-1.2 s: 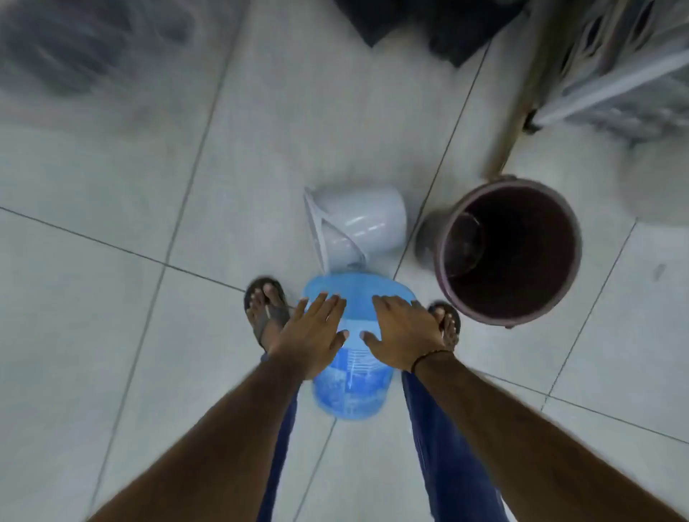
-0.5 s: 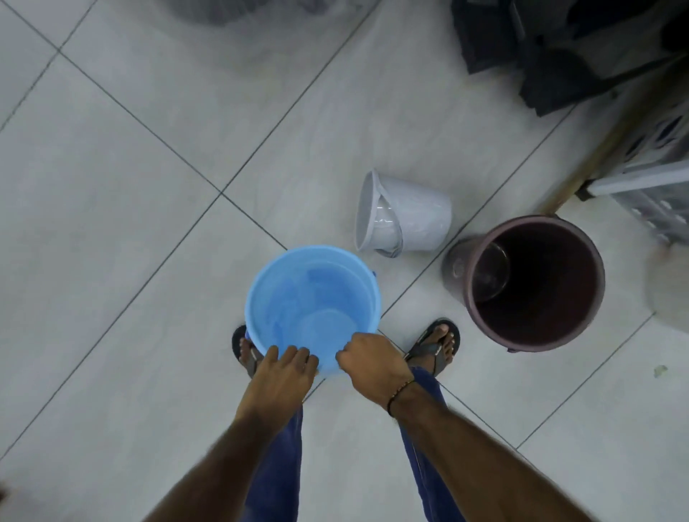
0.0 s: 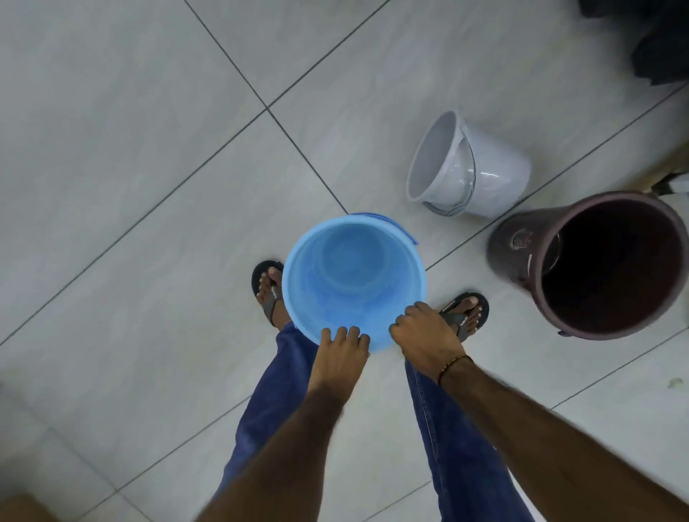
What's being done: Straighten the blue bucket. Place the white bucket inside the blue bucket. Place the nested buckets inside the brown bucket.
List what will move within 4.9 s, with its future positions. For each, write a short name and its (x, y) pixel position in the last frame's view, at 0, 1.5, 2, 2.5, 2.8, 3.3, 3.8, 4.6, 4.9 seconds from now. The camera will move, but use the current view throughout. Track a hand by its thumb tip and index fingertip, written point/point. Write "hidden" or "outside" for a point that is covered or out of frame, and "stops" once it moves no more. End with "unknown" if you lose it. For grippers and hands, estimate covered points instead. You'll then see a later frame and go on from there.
blue plastic bucket: (354, 282) (359, 284) (359, 284) (359, 284) (359, 284) (359, 284) (359, 284) (363, 299) (381, 287)
small white bucket: (468, 169) (419, 151) (420, 157) (420, 158) (414, 165) (460, 105) (359, 304) (366, 289) (388, 274)
left hand: (353, 360)/(352, 349) (399, 197)/(421, 184) (387, 153)/(394, 141) (390, 162)/(398, 148) (373, 186)/(374, 180) (415, 189)/(407, 189) (299, 392)/(313, 389) (318, 317)/(311, 319) (331, 275)/(303, 275)
right hand: (414, 338)/(408, 342) (459, 186)/(451, 193) (456, 185)/(470, 160) (441, 195)/(451, 172) (458, 206)/(448, 210) (593, 181)/(550, 188) (456, 368)/(446, 375) (412, 286)/(424, 276) (453, 292)/(464, 284)

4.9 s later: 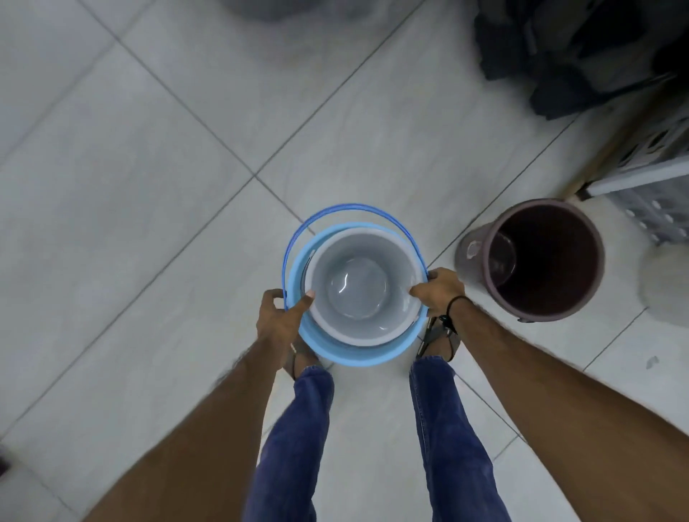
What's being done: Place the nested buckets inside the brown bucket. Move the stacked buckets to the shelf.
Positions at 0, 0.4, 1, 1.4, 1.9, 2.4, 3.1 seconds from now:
blue plastic bucket: (357, 295) (547, 232) (557, 271) (529, 274) (522, 270) outside hidden
small white bucket: (364, 286) (583, 222) (579, 268) (543, 270) (535, 268) outside hidden
large brown bucket: (534, 259) (534, 259) (534, 259) (534, 259) (531, 264) (675, 2) hidden
left hand: (314, 286)/(294, 292) (539, 181)/(483, 182) (549, 241)/(515, 230) (517, 255)/(484, 240) (500, 260)/(469, 244) outside unknown
right hand: (413, 290)/(422, 284) (640, 265)/(651, 263) (609, 296)/(617, 297) (564, 294)/(552, 315) (551, 302)/(555, 319) outside unknown

